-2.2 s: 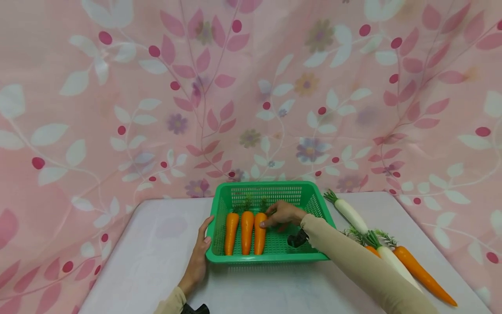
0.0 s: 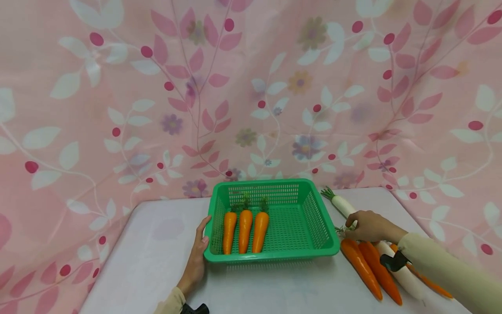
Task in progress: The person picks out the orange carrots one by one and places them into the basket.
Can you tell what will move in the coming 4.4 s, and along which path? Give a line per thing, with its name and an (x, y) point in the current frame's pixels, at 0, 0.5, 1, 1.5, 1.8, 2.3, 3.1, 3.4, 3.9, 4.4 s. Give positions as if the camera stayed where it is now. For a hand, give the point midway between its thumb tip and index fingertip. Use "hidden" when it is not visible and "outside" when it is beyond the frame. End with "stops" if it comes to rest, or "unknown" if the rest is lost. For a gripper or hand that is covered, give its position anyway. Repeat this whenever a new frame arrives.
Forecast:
dark orange carrot: (360, 266) (360, 266) (354, 260) (354, 262) (355, 262) (344, 237) (338, 216) (335, 214) (320, 209) (296, 212)
right hand: (344, 234) (343, 245) (341, 240) (338, 245) (336, 244) (333, 221) (338, 198) (337, 194) (321, 190) (298, 192)

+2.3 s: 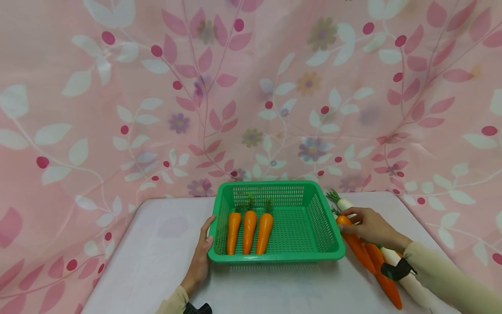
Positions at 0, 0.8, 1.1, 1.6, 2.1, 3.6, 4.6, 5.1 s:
dark orange carrot: (355, 242) (348, 221) (345, 219) (330, 213) (305, 215) (281, 226) (278, 231) (277, 231)
right hand: (339, 224) (344, 201) (343, 197) (326, 193) (303, 195) (281, 209) (274, 219) (276, 223)

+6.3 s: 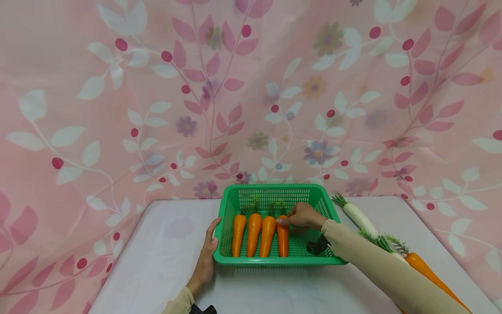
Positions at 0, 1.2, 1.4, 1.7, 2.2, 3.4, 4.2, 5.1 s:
dark orange carrot: (383, 262) (383, 262) (383, 262) (383, 262) (385, 272) (371, 264) (369, 244) (360, 222)
right hand: (281, 225) (355, 230) (367, 241) (374, 251) (368, 254) (359, 247) (365, 227) (356, 203)

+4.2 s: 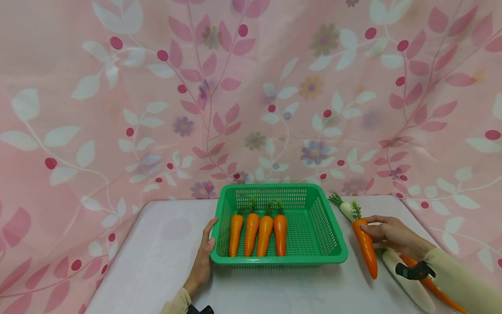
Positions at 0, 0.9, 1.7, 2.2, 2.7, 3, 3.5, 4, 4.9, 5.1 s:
dark orange carrot: (366, 246) (355, 222) (323, 217) (310, 220) (299, 227) (297, 231) (296, 232) stops
right hand: (361, 227) (352, 202) (320, 199) (306, 201) (296, 208) (293, 214) (293, 215) (291, 217) (291, 221) (290, 221)

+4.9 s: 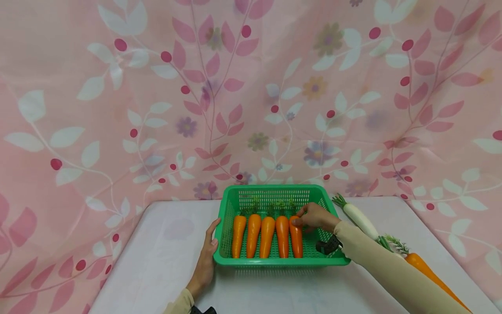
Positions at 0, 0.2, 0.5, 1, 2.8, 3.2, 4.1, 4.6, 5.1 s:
orange carrot: (431, 278) (431, 278) (431, 278) (431, 278) (431, 278) (454, 296) (439, 279) (429, 258) (412, 247)
right hand: (294, 222) (293, 222) (292, 222) (294, 216) (410, 258) (414, 264) (415, 253) (414, 235) (398, 223)

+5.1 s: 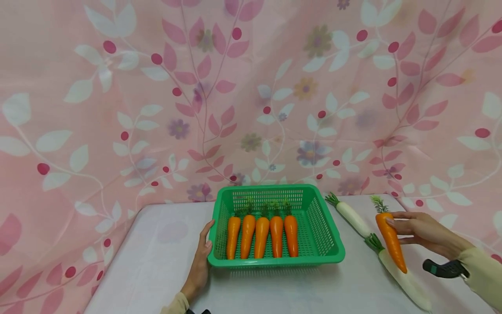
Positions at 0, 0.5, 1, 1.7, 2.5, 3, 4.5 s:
orange carrot: (391, 240) (368, 230) (342, 222) (312, 222) (301, 231) (304, 232) hidden
right hand: (388, 220) (365, 211) (339, 202) (309, 204) (296, 214) (297, 219) unknown

